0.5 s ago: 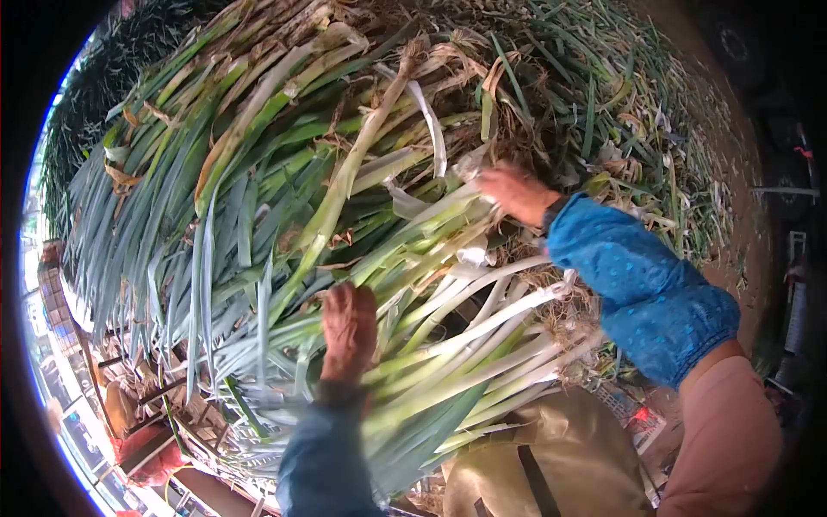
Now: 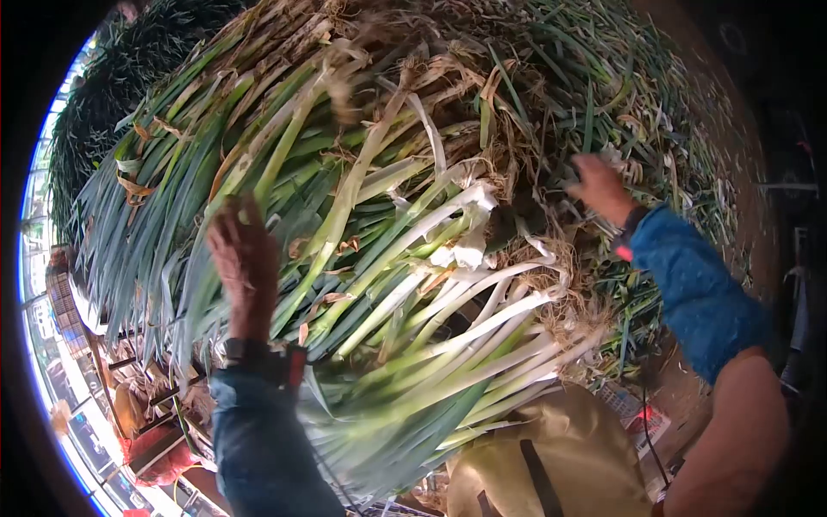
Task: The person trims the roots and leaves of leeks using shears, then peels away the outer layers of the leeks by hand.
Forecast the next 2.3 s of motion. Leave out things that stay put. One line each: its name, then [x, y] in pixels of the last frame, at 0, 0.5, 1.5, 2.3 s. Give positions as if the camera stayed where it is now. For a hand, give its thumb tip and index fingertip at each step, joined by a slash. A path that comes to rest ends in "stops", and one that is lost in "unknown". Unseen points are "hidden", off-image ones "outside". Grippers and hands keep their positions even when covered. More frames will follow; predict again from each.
long green leek with dry root end: [275, 162] [290, 212] stops
small bunch of partly peeled leeks: [384, 265] [380, 283] [383, 305] [372, 339]
left hand: [256, 231]/[256, 205] [358, 297]/[356, 290] [371, 329]/[363, 322] [392, 367]/[386, 353]
right hand: [575, 187]/[576, 158] [449, 233]/[434, 220] [494, 238]/[491, 242] [438, 333]/[430, 296]

